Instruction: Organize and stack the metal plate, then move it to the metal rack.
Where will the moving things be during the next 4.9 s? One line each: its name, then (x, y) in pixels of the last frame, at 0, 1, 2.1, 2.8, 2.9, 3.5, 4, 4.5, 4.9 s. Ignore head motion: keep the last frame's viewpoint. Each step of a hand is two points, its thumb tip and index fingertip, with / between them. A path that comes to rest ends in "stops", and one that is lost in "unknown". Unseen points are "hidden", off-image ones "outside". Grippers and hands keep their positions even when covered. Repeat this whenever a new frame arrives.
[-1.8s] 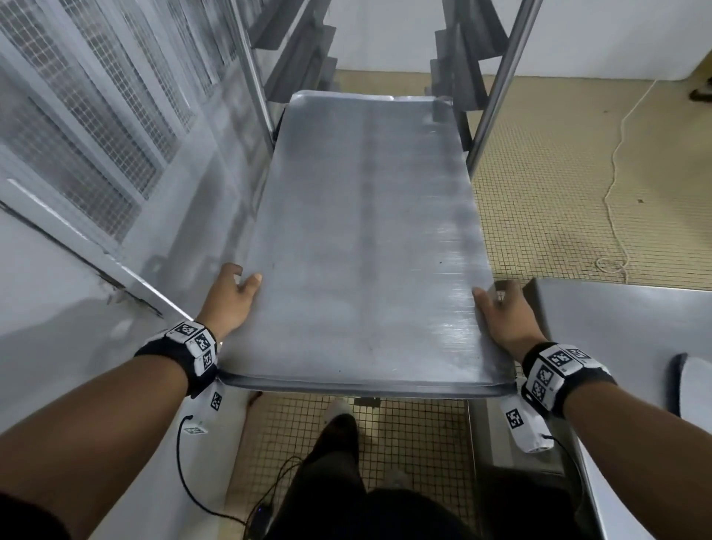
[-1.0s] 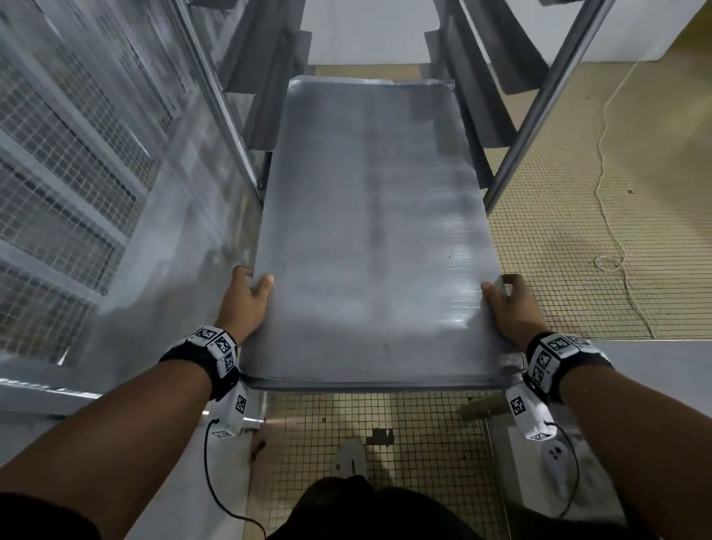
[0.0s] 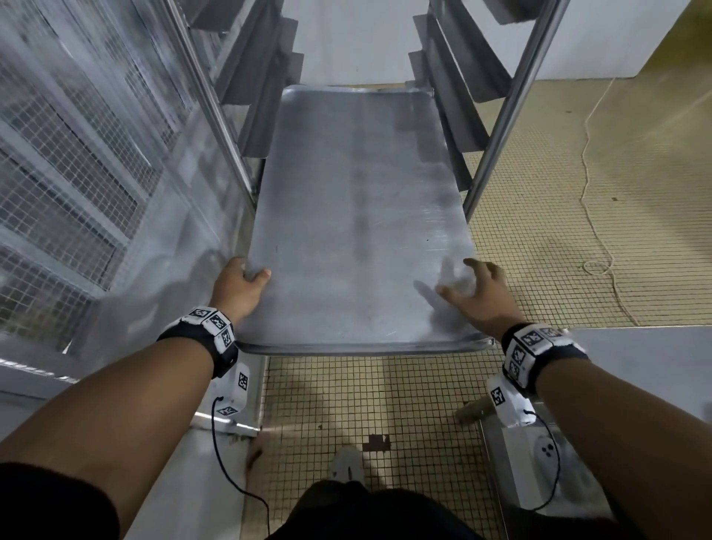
stack of metal baking trays: (360, 203) (363, 200) (363, 165) (363, 145) (362, 142) (361, 130) (361, 127) stops
left hand: (270, 268)/(251, 263) (332, 364)/(329, 309) (331, 277)/(330, 250) (333, 234)/(332, 214) (333, 228)/(332, 208) (332, 199)/(333, 183) (335, 197)/(332, 174) (371, 295)/(366, 287) (558, 395)/(545, 387)
right hand: (436, 287)/(465, 262) (393, 356)/(389, 316) (389, 272)/(390, 250) (383, 230)/(391, 212) (382, 224)/(390, 207) (379, 194)/(387, 181) (379, 188)/(386, 176) (405, 290)/(415, 296) (623, 441)/(631, 458)

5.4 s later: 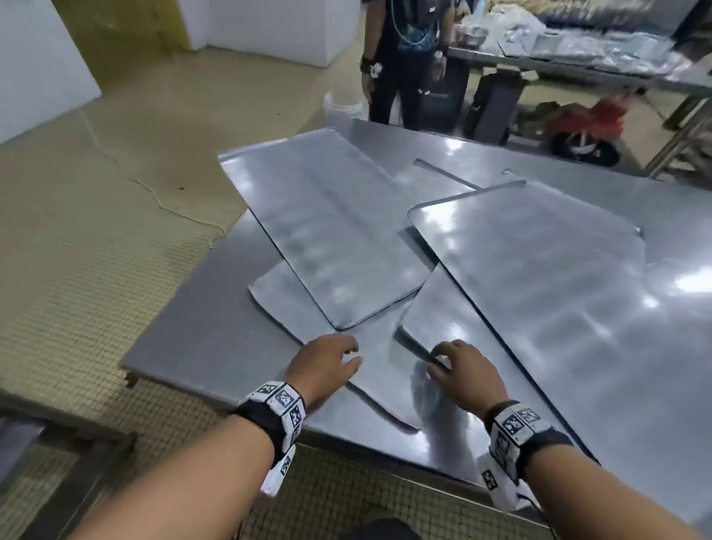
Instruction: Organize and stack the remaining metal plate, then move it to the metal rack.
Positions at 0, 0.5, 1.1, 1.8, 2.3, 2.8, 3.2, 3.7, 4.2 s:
flat metal baking tray: (573, 306) (573, 306) (572, 304) (629, 331) (629, 330) (592, 323) (568, 321) (539, 309) (522, 305)
flat metal baking tray: (478, 323) (452, 326) (461, 341) (487, 345) (595, 262) (594, 267) stops
left hand: (362, 357)/(357, 350) (419, 331)/(398, 335) (424, 332)/(420, 319) (489, 376)/(453, 340) (516, 390)/(475, 348) (489, 369)/(463, 356) (483, 363)/(462, 369) (478, 333)/(461, 331) (466, 307)/(454, 297)
right hand: (425, 363)/(430, 361) (469, 376)/(468, 378) (570, 418)/(580, 412) outside (626, 498)/(620, 466) (603, 485)/(608, 479) (555, 474)/(556, 453) (601, 391)/(608, 379) (607, 316)/(612, 304)

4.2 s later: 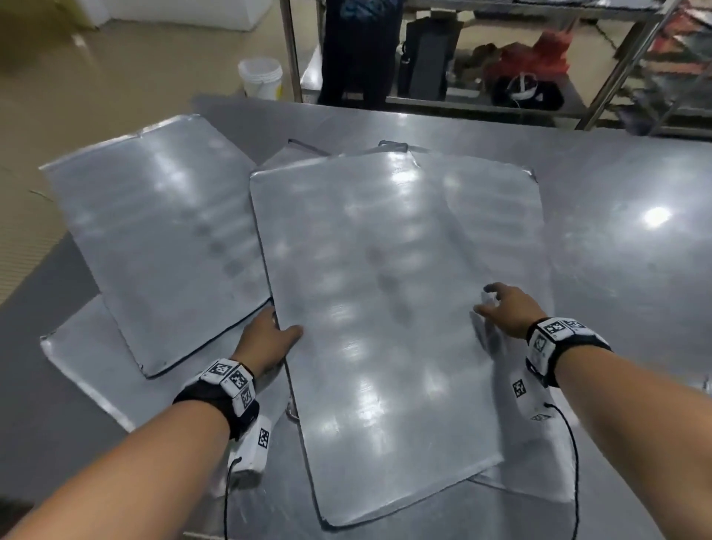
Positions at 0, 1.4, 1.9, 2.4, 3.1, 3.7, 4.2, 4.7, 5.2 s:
flat metal baking tray: (373, 312) (391, 310) (441, 277) (445, 264) (449, 274) (466, 307) (523, 342) (541, 375) (548, 405)
flat metal baking tray: (495, 245) (495, 245) (495, 245) (495, 245) (495, 245) (422, 438) (457, 454) (456, 455) (453, 474)
left hand: (302, 327)/(292, 314) (294, 315)/(269, 300) (349, 247)/(329, 229) (359, 239)/(341, 225) (328, 337)/(313, 337) (342, 384)/(328, 386) (417, 461)/(390, 413) (435, 526)/(420, 502) outside/(414, 536)
right hand: (473, 309)/(484, 291) (484, 296)/(487, 273) (531, 292)/(547, 274) (535, 287)/(549, 270) (544, 375)/(556, 363) (580, 479)/(586, 448) (606, 496)/(610, 473) outside/(562, 530) outside

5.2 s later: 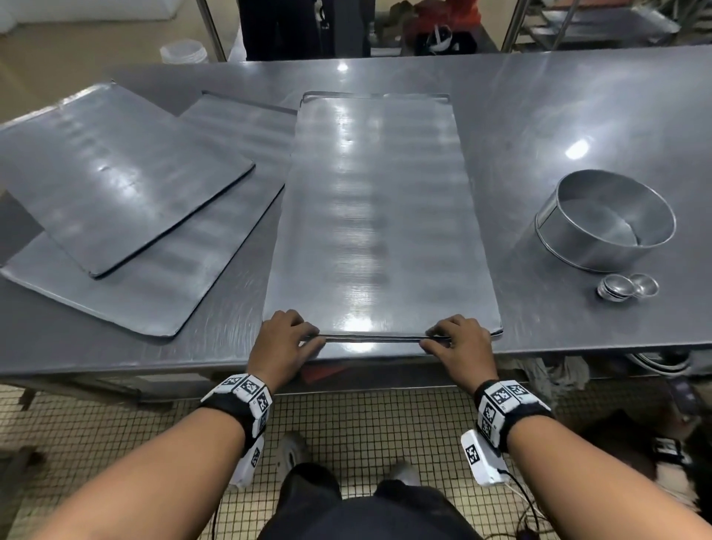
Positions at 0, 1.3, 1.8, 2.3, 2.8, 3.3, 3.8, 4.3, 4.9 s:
flat metal baking tray: (380, 206) (365, 244) (380, 278) (393, 306) (387, 299) (391, 299) (407, 310) (319, 244) hidden
left hand: (324, 338)/(317, 334) (287, 359)/(250, 336) (291, 410)/(263, 401) (305, 461)/(268, 440) (296, 385)/(269, 380) (290, 382)/(271, 387) (283, 380)/(263, 381) (129, 391)/(114, 397) unknown
right hand: (422, 341)/(428, 336) (460, 350)/(502, 338) (480, 400)/(505, 388) (508, 436)/(535, 403) (501, 362)/(520, 354) (510, 361)/(516, 357) (539, 345)/(538, 341) (507, 270)/(505, 261) (25, 74)/(54, 49)

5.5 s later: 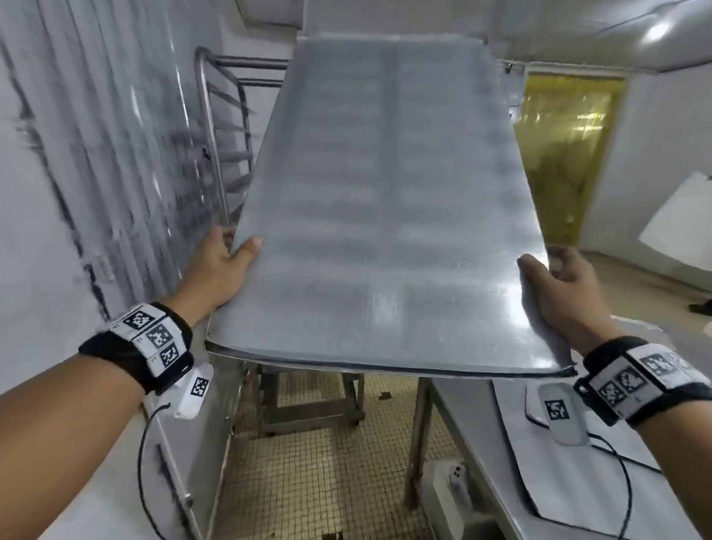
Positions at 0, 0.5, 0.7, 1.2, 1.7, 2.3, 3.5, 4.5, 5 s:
flat metal baking tray: (389, 200) (362, 288) (358, 318) (336, 339) (311, 315) (299, 310) (300, 288) (301, 270) (299, 265)
left hand: (257, 235)/(239, 234) (239, 322)/(218, 328) (238, 353)/(210, 358) (222, 375)/(199, 388) (218, 340)/(198, 348) (222, 340)/(206, 345) (239, 317)/(226, 320) (243, 302)/(231, 302) (248, 300)/(238, 296)
right hand: (526, 254)/(536, 250) (473, 300)/(474, 304) (467, 323)/(467, 328) (436, 340)/(437, 351) (393, 319)/(398, 329) (372, 325)/(382, 334) (355, 305)/(370, 311) (344, 290)/(360, 291) (317, 323)/(318, 312)

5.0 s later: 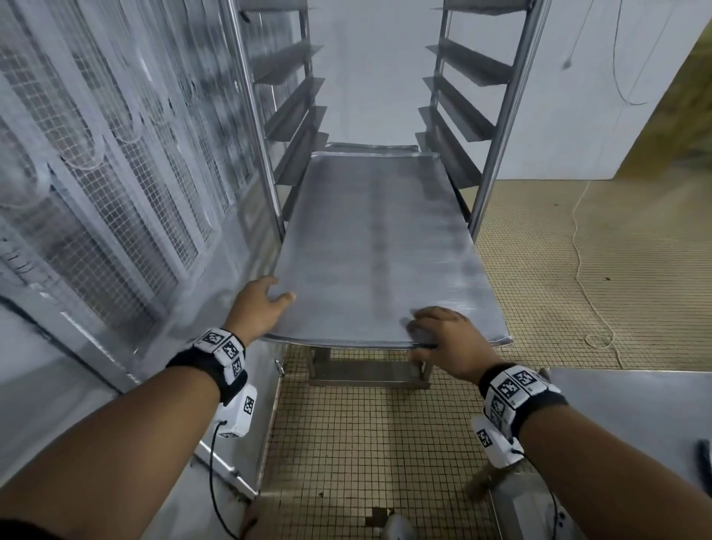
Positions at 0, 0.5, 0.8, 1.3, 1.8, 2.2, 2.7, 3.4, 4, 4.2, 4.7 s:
flat metal baking tray: (380, 236) (379, 234) (379, 225) (382, 201) (383, 184) (381, 177) (376, 165) (371, 161) (368, 168) (368, 168) hidden
left hand: (293, 292)/(278, 277) (358, 345)/(353, 316) (360, 325)/(354, 308) (362, 284)/(355, 270) (363, 256)/(356, 249) (362, 241)/(355, 239) (361, 222)/(356, 221) (358, 217)/(355, 217) (378, 252)/(367, 221) (433, 280)/(429, 282) (647, 479)/(648, 468)
right hand: (407, 354)/(407, 324) (407, 346)/(406, 317) (407, 325)/(406, 304) (408, 286)/(406, 273) (406, 260)/(403, 251) (403, 245)/(400, 238) (400, 224)/(398, 219) (396, 218)/(394, 212) (412, 266)/(416, 261) (470, 312)/(472, 318) outside

